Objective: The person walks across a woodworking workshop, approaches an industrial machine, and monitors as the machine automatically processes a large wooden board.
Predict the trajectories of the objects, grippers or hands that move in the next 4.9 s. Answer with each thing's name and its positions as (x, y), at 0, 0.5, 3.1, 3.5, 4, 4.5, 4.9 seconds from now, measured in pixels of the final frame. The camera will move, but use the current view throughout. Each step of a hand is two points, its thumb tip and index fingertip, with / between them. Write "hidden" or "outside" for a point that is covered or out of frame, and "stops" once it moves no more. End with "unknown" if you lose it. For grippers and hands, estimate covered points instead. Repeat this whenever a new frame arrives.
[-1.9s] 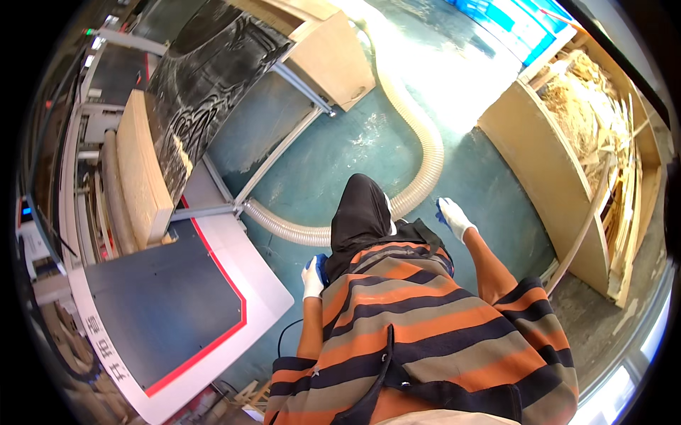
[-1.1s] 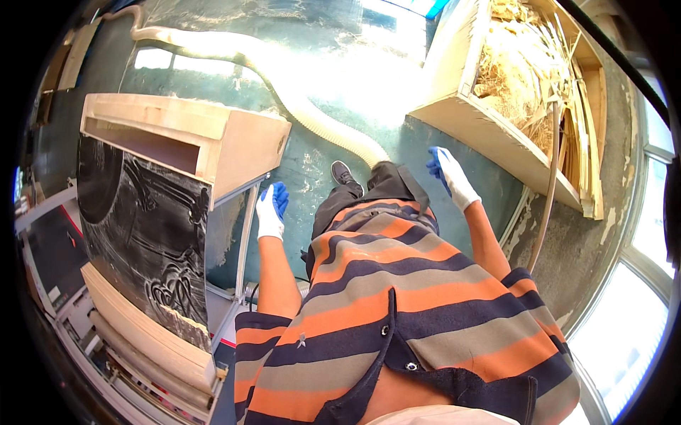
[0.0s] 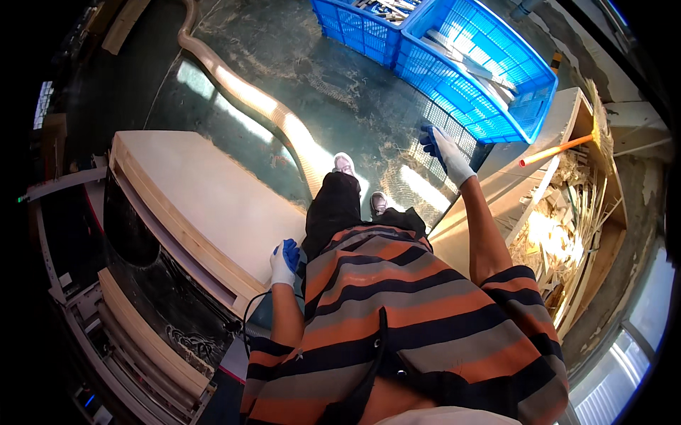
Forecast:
left hand: (285, 239)/(291, 239) (262, 151)/(268, 154) (144, 68)/(147, 66) (121, 77)/(124, 77) (112, 83)/(115, 83) (116, 63)/(118, 61) (109, 71)/(111, 68)
right hand: (437, 133)/(427, 135) (425, 156)/(424, 168) (169, 6)/(173, 7) (154, 12)/(156, 14) (138, 26)/(141, 27) (95, 64)/(97, 63) (97, 73)/(100, 72)

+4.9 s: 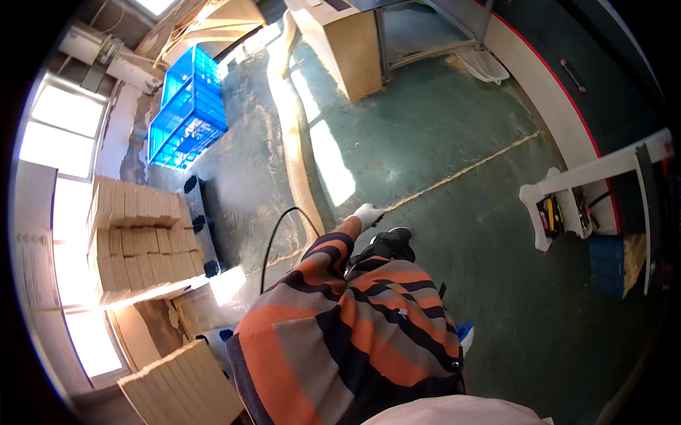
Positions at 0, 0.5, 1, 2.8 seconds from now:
left hand: (384, 211)/(380, 219) (338, 296)/(341, 298) (315, 366)/(320, 368) (461, 347)/(458, 351)
right hand: (471, 324)/(464, 321) (484, 316)/(479, 319) (432, 310)/(432, 311) (434, 411)/(430, 406)

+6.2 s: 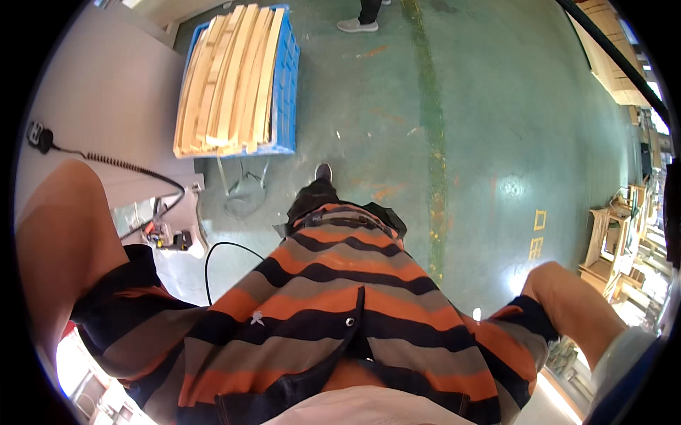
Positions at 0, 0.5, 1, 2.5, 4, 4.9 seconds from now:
left hand: (350, 300)/(372, 267) (326, 191)/(338, 164) unknown

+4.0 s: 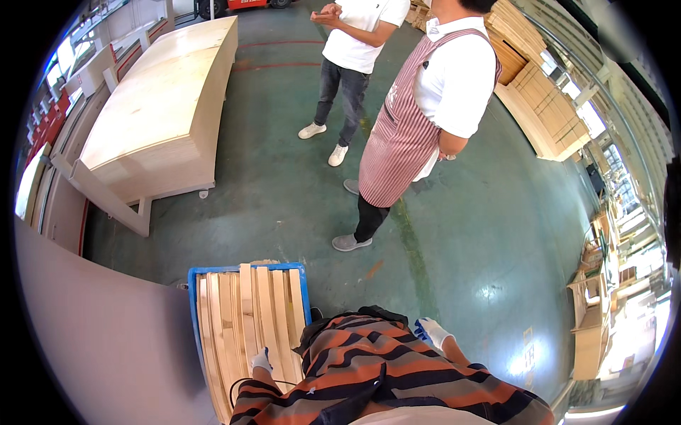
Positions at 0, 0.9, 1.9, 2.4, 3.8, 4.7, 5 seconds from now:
right hand: (419, 320)/(416, 325) (416, 340)/(411, 332) (415, 334)/(411, 330) (414, 334)/(410, 331) (413, 343)/(409, 336) stops

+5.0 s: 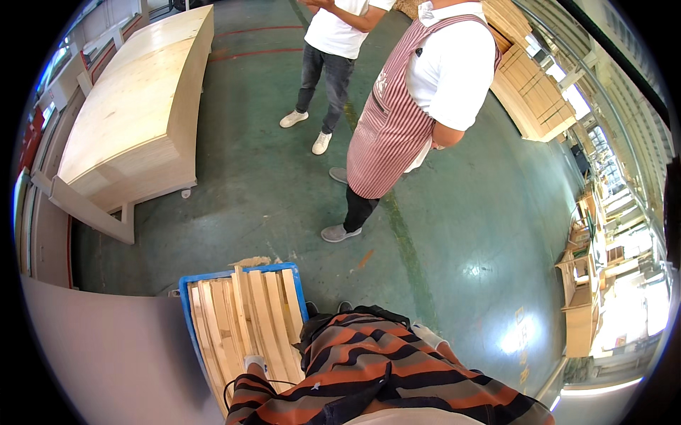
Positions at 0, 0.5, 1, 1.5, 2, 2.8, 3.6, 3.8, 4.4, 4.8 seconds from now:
left hand: (261, 359)/(265, 363) (264, 353)/(265, 355) (258, 348)/(260, 349) (259, 346)/(258, 349) (264, 351)/(258, 347) (259, 345)/(251, 352) stops

